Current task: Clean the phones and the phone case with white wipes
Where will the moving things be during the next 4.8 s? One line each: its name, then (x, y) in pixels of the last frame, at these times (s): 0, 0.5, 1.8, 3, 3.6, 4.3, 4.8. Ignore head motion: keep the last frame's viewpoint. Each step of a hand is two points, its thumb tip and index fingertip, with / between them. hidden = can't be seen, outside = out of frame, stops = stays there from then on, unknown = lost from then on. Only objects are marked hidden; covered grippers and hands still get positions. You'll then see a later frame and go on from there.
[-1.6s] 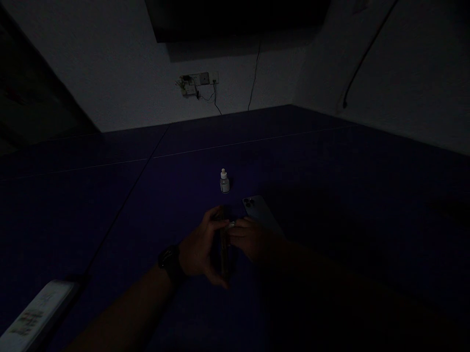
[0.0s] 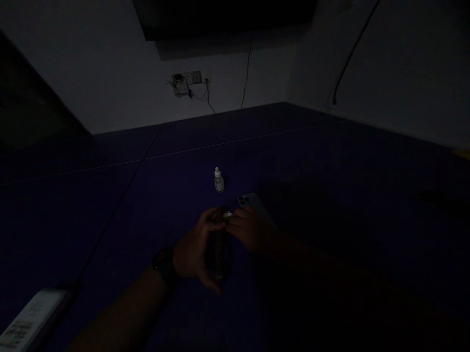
patterned phone case: (219, 248) (220, 249) (218, 236) (215, 225) (213, 224) (215, 228) (215, 230)
white wipe: (228, 214) (229, 220) (241, 247) (226, 229) (226, 227) (227, 254) (227, 254)
left hand: (217, 310)/(225, 226) (217, 310)/(225, 227) (228, 267)/(222, 216) (225, 255)/(224, 216) (223, 258)/(223, 217) (224, 261)/(224, 219) (224, 263)/(224, 221)
right hand: (228, 234)/(224, 234) (228, 240)/(225, 241) (227, 257)/(228, 252) (227, 240)/(227, 244) (228, 236)/(226, 240) (228, 253)/(224, 256) (228, 247)/(225, 251)

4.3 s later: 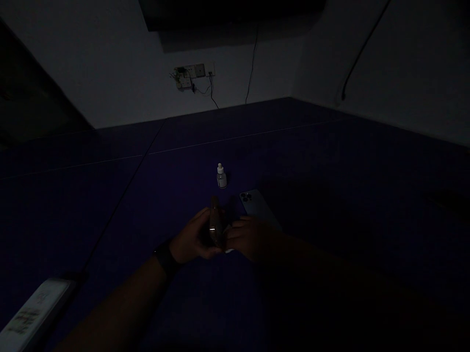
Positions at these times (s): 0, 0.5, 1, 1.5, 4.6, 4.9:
patterned phone case: (217, 224) (217, 226) (215, 225) (214, 223) (215, 232) (212, 232)
white wipe: (228, 249) (229, 249) (234, 210) (228, 210) (229, 257) (228, 228)
right hand: (230, 248)/(225, 251) (230, 242)/(227, 246) (228, 227)/(226, 228) (224, 229)/(224, 229) (226, 249)/(227, 253) (229, 237)/(225, 240)

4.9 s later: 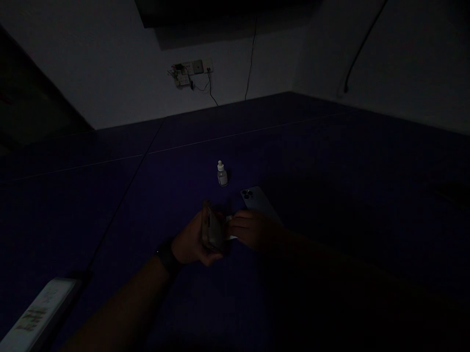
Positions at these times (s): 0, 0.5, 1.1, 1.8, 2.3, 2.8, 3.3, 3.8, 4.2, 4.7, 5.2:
patterned phone case: (213, 230) (213, 230) (212, 231) (220, 207) (215, 215) (217, 229) (226, 230) (225, 233) stops
white wipe: (230, 226) (230, 230) (230, 242) (254, 203) (251, 201) (252, 195) (240, 202) (228, 207) (227, 205) (232, 208) (227, 209)
left hand: (224, 262)/(222, 220) (222, 260)/(220, 220) (224, 260)/(221, 221) (220, 225)/(210, 199) (222, 226)/(207, 212) (211, 274)/(213, 200) (231, 270)/(216, 201) stops
right hand: (230, 235)/(227, 238) (227, 242)/(228, 246) (227, 250)/(226, 256) (257, 201)/(251, 199) (254, 200)/(250, 199) (253, 198)/(248, 195) (249, 206)/(232, 203) (238, 212)/(225, 211) (237, 211)/(225, 209) (239, 213)/(228, 212) (239, 215)/(225, 212)

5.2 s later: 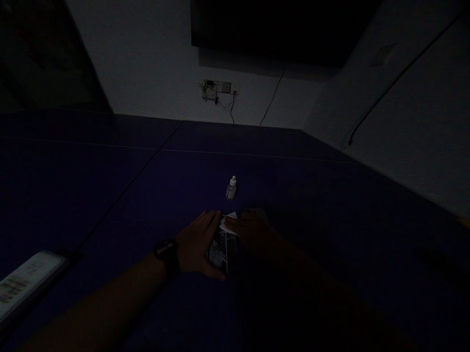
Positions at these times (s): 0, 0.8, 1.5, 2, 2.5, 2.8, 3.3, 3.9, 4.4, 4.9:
left hand: (223, 282)/(224, 212) (223, 281)/(224, 212) (223, 283)/(224, 213) (223, 283)/(224, 213) (223, 281)/(224, 214) (224, 282)/(225, 215) (209, 280)/(216, 211) stops

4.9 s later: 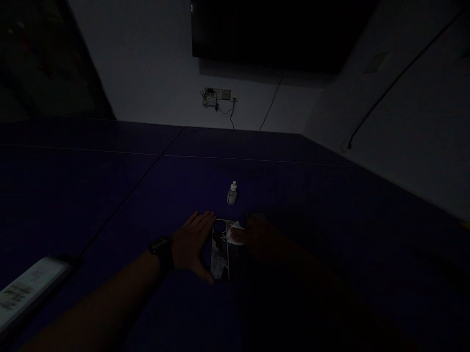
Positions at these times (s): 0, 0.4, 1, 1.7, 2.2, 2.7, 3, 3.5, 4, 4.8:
white wipe: (235, 234) (232, 240) (236, 240) (236, 236) (224, 238) (220, 236) (226, 234) (229, 231) (218, 229) (215, 224)
right hand: (243, 241)/(230, 236) (242, 248)/(230, 244) (243, 249)/(233, 247) (245, 247)/(232, 241) (233, 248)/(218, 241) (229, 249)/(215, 243) (234, 247)/(220, 240) (237, 240)/(225, 234) (223, 240)/(207, 231) (228, 229)/(213, 221)

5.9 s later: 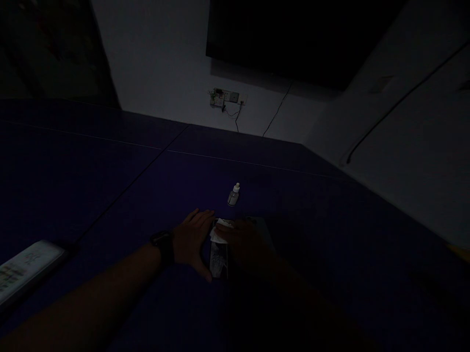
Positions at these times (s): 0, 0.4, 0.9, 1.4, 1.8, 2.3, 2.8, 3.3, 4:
white wipe: (220, 232) (223, 244) (222, 238) (222, 246) (222, 253) (216, 250) (227, 251) (224, 255) (227, 251)
right hand: (230, 241)/(216, 233) (234, 251)/(218, 241) (234, 246)/(218, 237) unknown

